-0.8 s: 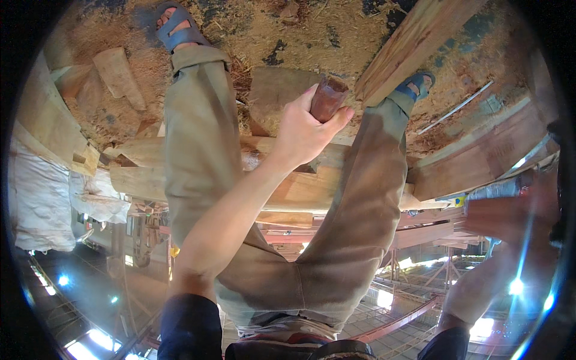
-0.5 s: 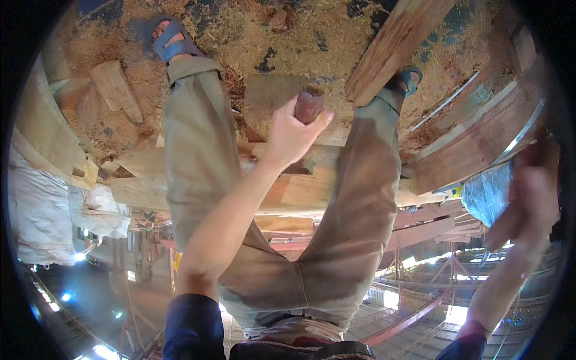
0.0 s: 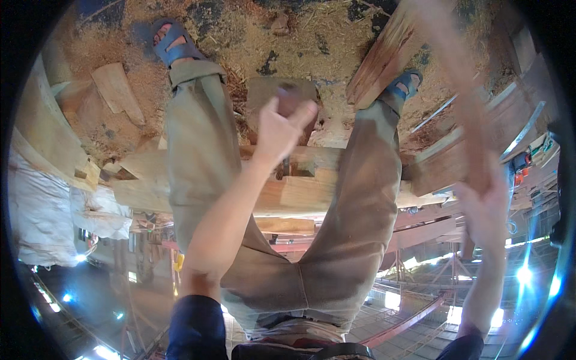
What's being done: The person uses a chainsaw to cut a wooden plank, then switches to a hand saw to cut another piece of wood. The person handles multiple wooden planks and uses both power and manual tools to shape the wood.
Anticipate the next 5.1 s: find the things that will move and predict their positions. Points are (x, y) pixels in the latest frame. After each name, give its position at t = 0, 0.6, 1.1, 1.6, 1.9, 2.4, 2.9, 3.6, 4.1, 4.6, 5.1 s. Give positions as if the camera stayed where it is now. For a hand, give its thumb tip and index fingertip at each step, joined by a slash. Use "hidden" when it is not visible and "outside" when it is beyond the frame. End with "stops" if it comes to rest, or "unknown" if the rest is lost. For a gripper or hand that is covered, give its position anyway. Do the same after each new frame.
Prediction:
wooden-handled chisel: (288, 104) (299, 126) (274, 110) (300, 122) (310, 126) (319, 127) (322, 124) (314, 112) (283, 102) (301, 114) (295, 103)
long wooden striking stick: (468, 103) (430, 90) (385, 118) (501, 187) (496, 121) (555, 209) hidden (397, 179) (398, 178) (403, 175) (494, 141)
left hand: (318, 104)/(298, 109) (322, 124)/(310, 119) (307, 107)/(293, 109) (325, 128)/(312, 132) (330, 137)/(321, 134) (333, 133)/(324, 128) (342, 133)/(332, 128) (329, 114)/(319, 119) (306, 102)/(294, 118) (318, 132)/(306, 120) (324, 106)/(308, 111)
right hand: (463, 174)/(478, 151) (415, 184)/(428, 164) (385, 195)/(393, 185) (477, 185)/(477, 153) (411, 181)/(423, 144) (497, 203)/(505, 128) (554, 194)/(542, 173) (381, 233)/(390, 230) (378, 232)/(389, 230) (380, 232)/(390, 232) (434, 210)/(439, 181)

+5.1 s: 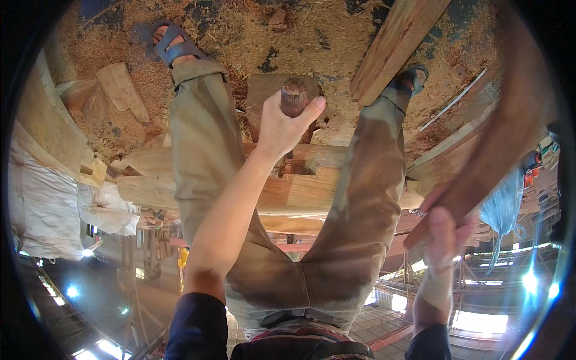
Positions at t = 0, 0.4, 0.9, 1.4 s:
wooden-handled chisel: (293, 100) (310, 130) (306, 119) (313, 118)
long wooden striking stick: (504, 139) (324, 100) (323, 99) (531, 178)
left hand: (323, 103)/(308, 108) (336, 128)/(323, 117) (332, 120)/(323, 117) (334, 125)/(319, 129)
right hand: (439, 214)/(445, 182) (371, 185)/(387, 155) (366, 139)/(380, 119) (395, 180)/(410, 148)

